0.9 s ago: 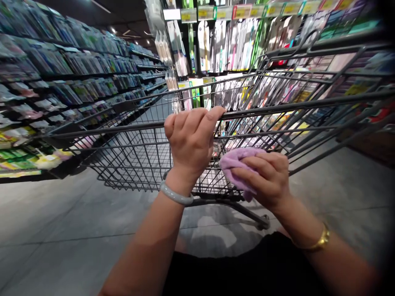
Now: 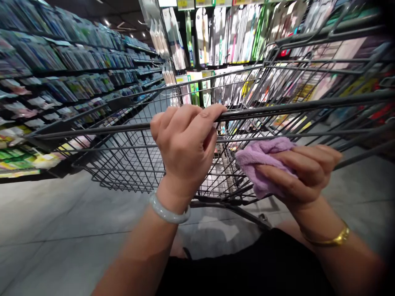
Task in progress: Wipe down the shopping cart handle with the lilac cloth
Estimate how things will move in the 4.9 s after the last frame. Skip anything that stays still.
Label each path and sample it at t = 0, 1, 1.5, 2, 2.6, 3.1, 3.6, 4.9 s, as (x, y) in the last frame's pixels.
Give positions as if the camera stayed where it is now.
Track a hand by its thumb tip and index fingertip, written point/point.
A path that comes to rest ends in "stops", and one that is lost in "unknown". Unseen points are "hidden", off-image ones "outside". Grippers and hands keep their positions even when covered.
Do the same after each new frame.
lilac cloth: (262, 163) (200, 172) (202, 181) (210, 179) (216, 175) (198, 192) (197, 184) (246, 162)
dark wire shopping cart: (194, 144) (161, 147) (162, 147) (169, 146) (166, 147) (165, 148) (165, 147) (176, 138)
left hand: (210, 121)/(224, 109) (158, 127)/(162, 114) (204, 132)/(191, 109) (194, 124)/(186, 111) (194, 123)/(187, 111) (193, 124)/(187, 110) (194, 125)/(188, 109) (228, 120)/(227, 103)
right hand: (256, 171)/(260, 169) (199, 186)/(194, 185) (202, 194)/(196, 194) (213, 192)/(210, 192) (215, 188)/(212, 188) (197, 206)/(190, 206) (201, 197)/(195, 197) (241, 176)/(240, 176)

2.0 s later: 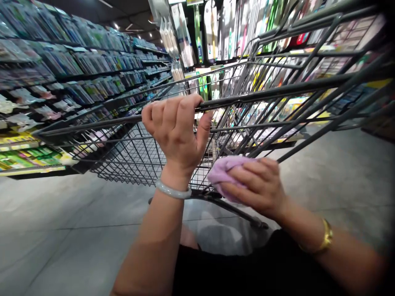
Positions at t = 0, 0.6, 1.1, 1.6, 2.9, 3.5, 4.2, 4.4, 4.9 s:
lilac cloth: (226, 173) (232, 168) (211, 186) (212, 177) (266, 154) (323, 128) hidden (349, 98) (357, 108)
dark wire shopping cart: (188, 138) (185, 139) (183, 140) (183, 139) (196, 129) (209, 127) (208, 123) (204, 122) (205, 119)
left hand: (214, 115)/(205, 103) (214, 114)/(206, 103) (213, 115)/(205, 102) (213, 116)/(205, 101) (251, 109)/(249, 92) (247, 104)/(242, 96) (245, 104)/(239, 96) (245, 104)/(237, 96) (241, 100)/(241, 92)
right hand: (229, 185)/(227, 185) (231, 181)/(229, 181) (211, 200)/(204, 199) (216, 191)/(210, 190) (259, 169)/(260, 168) (300, 149)/(319, 137) unknown

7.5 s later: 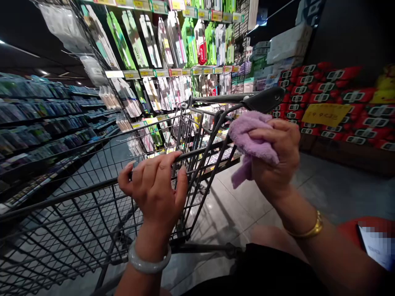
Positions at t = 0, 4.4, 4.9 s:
lilac cloth: (250, 141) (253, 162) (261, 159)
dark wire shopping cart: (141, 187) (185, 175) (169, 179)
left hand: (184, 169)/(179, 155) (224, 151)/(207, 166) (224, 152)/(207, 167)

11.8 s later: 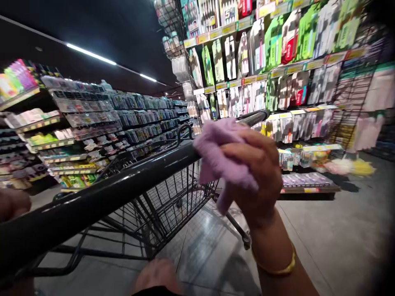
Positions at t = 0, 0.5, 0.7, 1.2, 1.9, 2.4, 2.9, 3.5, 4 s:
lilac cloth: (222, 155) (220, 154) (223, 154) (181, 184) (199, 171) (197, 171) (192, 183) (209, 163) (196, 183)
dark wire shopping cart: hidden hidden hidden (142, 190) (152, 184) (149, 186) stops
right hand: (226, 161)/(228, 148) (219, 160)/(220, 148) (222, 161)/(226, 148) (183, 178)/(177, 173) (201, 170)/(199, 166) (200, 170)/(198, 167) (185, 184)/(185, 177) (214, 166)/(215, 159) (191, 182)/(190, 177)

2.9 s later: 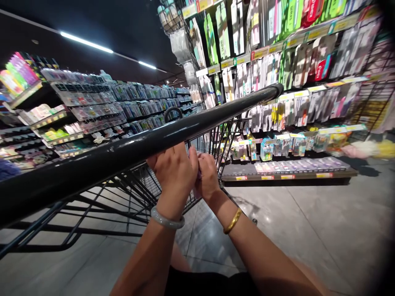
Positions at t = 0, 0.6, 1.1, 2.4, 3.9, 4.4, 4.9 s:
lilac cloth: (198, 169) (216, 148) (202, 169) (209, 161) (218, 149) (243, 128) (255, 126)
left hand: (192, 146)/(182, 136) (195, 147)/(182, 136) (194, 147)/(182, 136) (192, 149)/(181, 136) (191, 151)/(185, 147) (193, 151)/(186, 150) (193, 149)/(183, 141)
right hand: (192, 170)/(191, 163) (222, 151)/(222, 143) (197, 168)/(197, 163) (211, 163)/(207, 161) (217, 148)/(218, 141) (243, 129)/(243, 117) (258, 119)/(257, 108)

